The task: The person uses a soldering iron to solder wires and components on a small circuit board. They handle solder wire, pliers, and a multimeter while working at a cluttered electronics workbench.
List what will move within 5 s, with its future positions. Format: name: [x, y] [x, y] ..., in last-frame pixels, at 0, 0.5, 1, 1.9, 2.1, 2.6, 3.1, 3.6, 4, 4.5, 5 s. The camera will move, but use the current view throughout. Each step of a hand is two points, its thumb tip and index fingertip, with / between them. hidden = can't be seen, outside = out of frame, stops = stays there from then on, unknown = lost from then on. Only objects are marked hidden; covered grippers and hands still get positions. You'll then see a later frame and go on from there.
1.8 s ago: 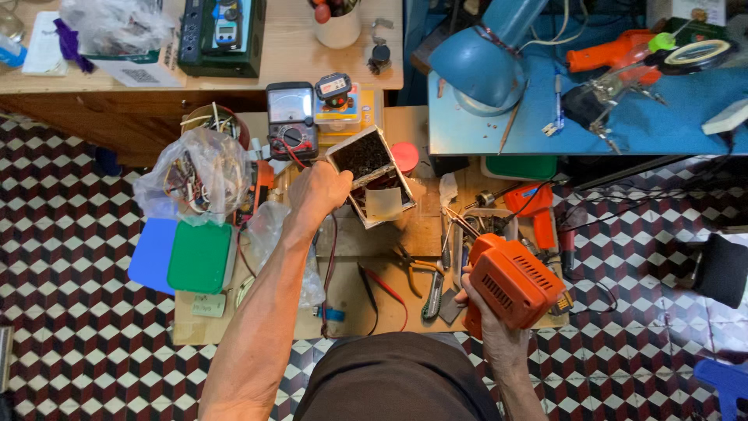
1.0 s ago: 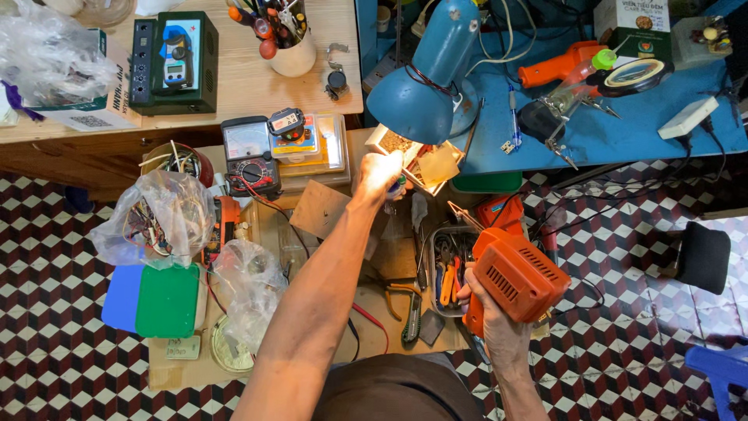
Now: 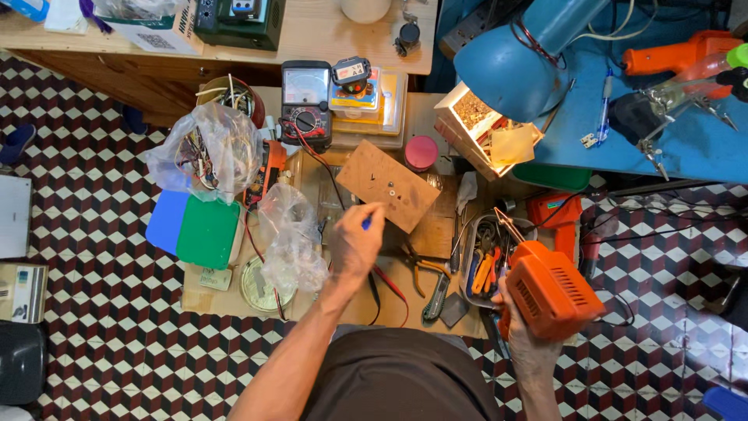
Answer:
orange soldering gun: [548, 290] [487, 266] [498, 253] [522, 247] stops
solder wire spool with green label: [366, 221] [332, 245] [319, 191] [357, 188] [351, 189] [337, 191] [332, 207] [329, 215] [313, 259] hidden hidden
small crumpled clear plastic bag: [291, 239] [291, 239] [291, 239] [291, 239] [291, 239] [291, 239] [291, 239] [291, 239] [291, 239] [266, 230] [281, 225]
bunch of tiny screws and washers: [392, 191] [392, 191] [392, 191] [392, 191] [392, 191] [366, 174] [362, 178] hidden hidden hidden hidden
left hand: [380, 208]/[379, 204] [351, 233]/[349, 225] [336, 182]/[327, 168] [370, 186]/[368, 172] [367, 181]/[366, 173] [351, 184]/[345, 181] [351, 197]/[348, 195] [344, 207]/[342, 193] [326, 245]/[329, 243] [268, 238]/[266, 242] [262, 235]/[266, 243]
right hand: [503, 294]/[519, 273] [505, 290]/[517, 267] [498, 276]/[527, 260] [439, 234]/[451, 218] [389, 200]/[396, 184] [386, 192]/[387, 173] [388, 191]/[390, 185] [384, 194]/[390, 186] [363, 205]/[367, 202] [294, 226]/[297, 227] [274, 223]/[276, 220]

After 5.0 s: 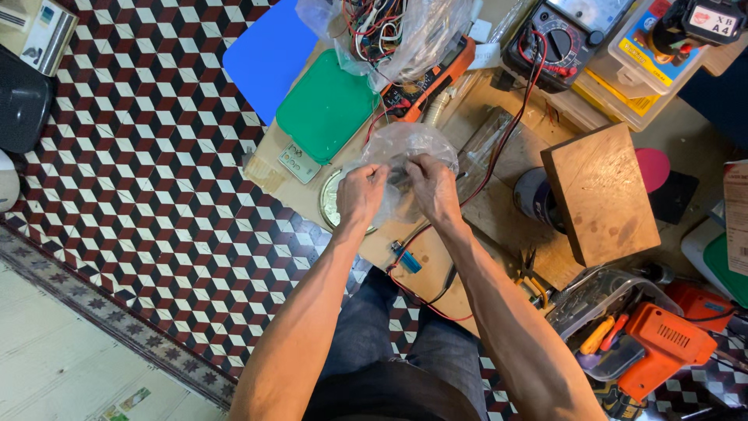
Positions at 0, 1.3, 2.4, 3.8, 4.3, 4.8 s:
orange soldering gun: [667, 340] [676, 359] outside outside [549, 280] [533, 261]
small divided cardboard box of rosin: [737, 216] [737, 216] outside [498, 216] [516, 217] [516, 217]
solder wire spool with green label: hidden hidden outside [454, 232] [428, 260] [426, 285]
small crumpled clear plastic bag: [407, 164] [422, 187] stops
left hand: [386, 167]/[380, 174] [704, 339]/[684, 331] outside [480, 217]/[466, 192] [442, 226]/[439, 226] [443, 247]/[448, 237]
right hand: [410, 165]/[410, 161] [656, 379]/[700, 391] outside outside [519, 287]/[534, 271] [497, 264]/[500, 265]

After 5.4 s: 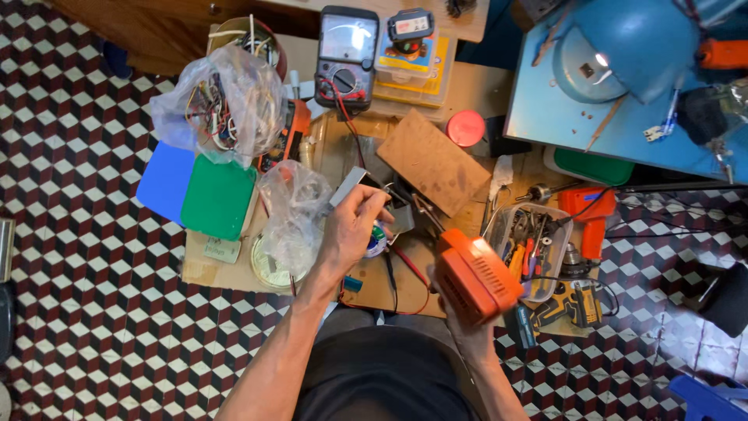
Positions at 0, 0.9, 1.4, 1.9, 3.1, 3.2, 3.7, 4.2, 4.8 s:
orange soldering gun: [477, 276] [500, 242] [492, 239] [494, 237] [493, 239] stops
solder wire spool with green label: [375, 240] [426, 212] stops
left hand: [382, 197]/[386, 201] [436, 178]/[429, 184] [434, 177]/[427, 184] [435, 178]/[429, 185] stops
right hand: [433, 282]/[438, 267] [470, 260]/[463, 240] stops

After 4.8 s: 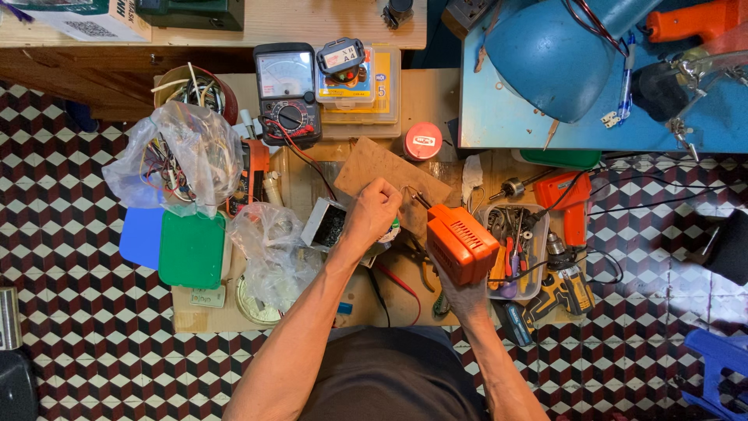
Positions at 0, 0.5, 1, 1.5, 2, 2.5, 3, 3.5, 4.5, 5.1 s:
orange soldering gun: [460, 246] [460, 246] [460, 246] [460, 246] [487, 245] [517, 257] [517, 256] [542, 276] [510, 285] [518, 284]
solder wire spool with green label: [390, 228] [391, 229] [392, 227] [385, 217] [337, 216] [356, 202] [377, 189] [368, 193] stops
left hand: [397, 195]/[391, 198] [398, 194]/[390, 198] [397, 191]/[391, 195] [395, 182]/[387, 200] [351, 213]/[341, 196] [365, 197]/[350, 177] [390, 185]/[370, 161] [377, 188]/[364, 169] stops
right hand: [442, 262]/[429, 248] [445, 262]/[428, 246] [440, 263]/[428, 248] [439, 262]/[425, 250] [448, 252]/[446, 243] [509, 256]/[482, 246] [523, 251]/[490, 242] [483, 259]/[491, 240] [496, 267]/[482, 251] [462, 275]/[471, 259]

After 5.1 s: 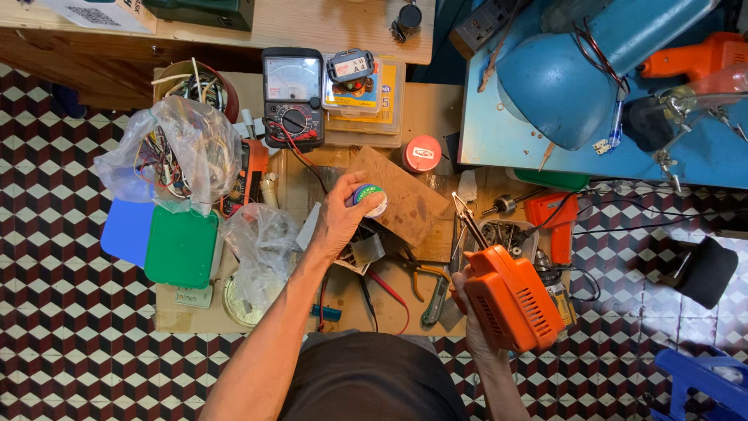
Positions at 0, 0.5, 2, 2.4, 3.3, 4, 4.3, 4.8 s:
orange soldering gun: [510, 298] [508, 300] [476, 309] [460, 288] [441, 275] [481, 306] [484, 315] [467, 301]
left hand: [377, 197]/[365, 175] [378, 196]/[366, 175] [393, 197]/[378, 174] [389, 191]/[369, 169] [410, 284]/[430, 249] [471, 321]/[465, 279] [485, 338]/[471, 291] [451, 267]/[435, 278]
right hand: [456, 287]/[465, 271] [455, 290]/[461, 276] [466, 284]/[493, 259] [480, 282]/[498, 256] [462, 339]/[500, 299] [557, 378]/[554, 339] [501, 365]/[503, 314] [487, 347]/[499, 327]

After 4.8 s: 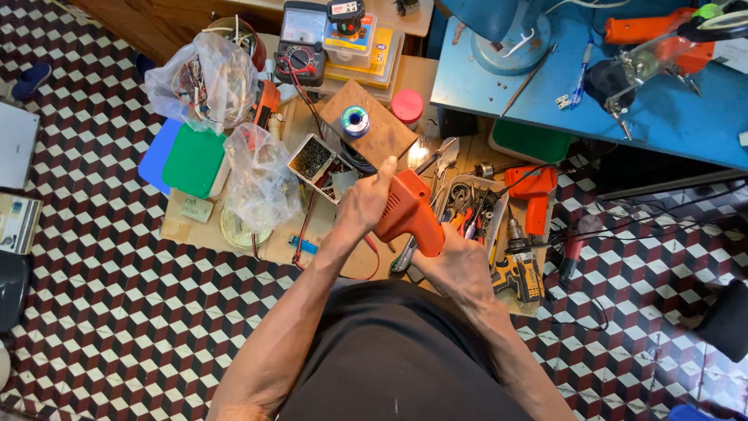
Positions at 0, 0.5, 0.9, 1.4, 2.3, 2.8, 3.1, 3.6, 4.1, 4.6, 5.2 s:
orange soldering gun: [406, 207] [397, 200] [393, 203] [393, 205] [393, 208] [389, 208] [396, 208] [408, 205] [474, 224] [454, 249] [438, 222]
left hand: [388, 161]/[387, 195] [373, 155]/[375, 201] [370, 154]/[374, 199] [371, 156]/[376, 202] [364, 168]/[397, 195] [368, 174]/[399, 194] [366, 167]/[402, 189] [407, 200]/[392, 196] [383, 207]/[378, 204] [366, 147]/[341, 117] [363, 149]/[363, 131]
right hand: [416, 249]/[434, 241] [406, 241]/[431, 200] [402, 242]/[426, 198] [399, 238]/[423, 200] [380, 220]/[406, 177] [377, 212]/[400, 166] [398, 213]/[417, 181] [438, 241]/[450, 183] [430, 233]/[434, 223] [405, 229]/[422, 217] [397, 222]/[404, 223]

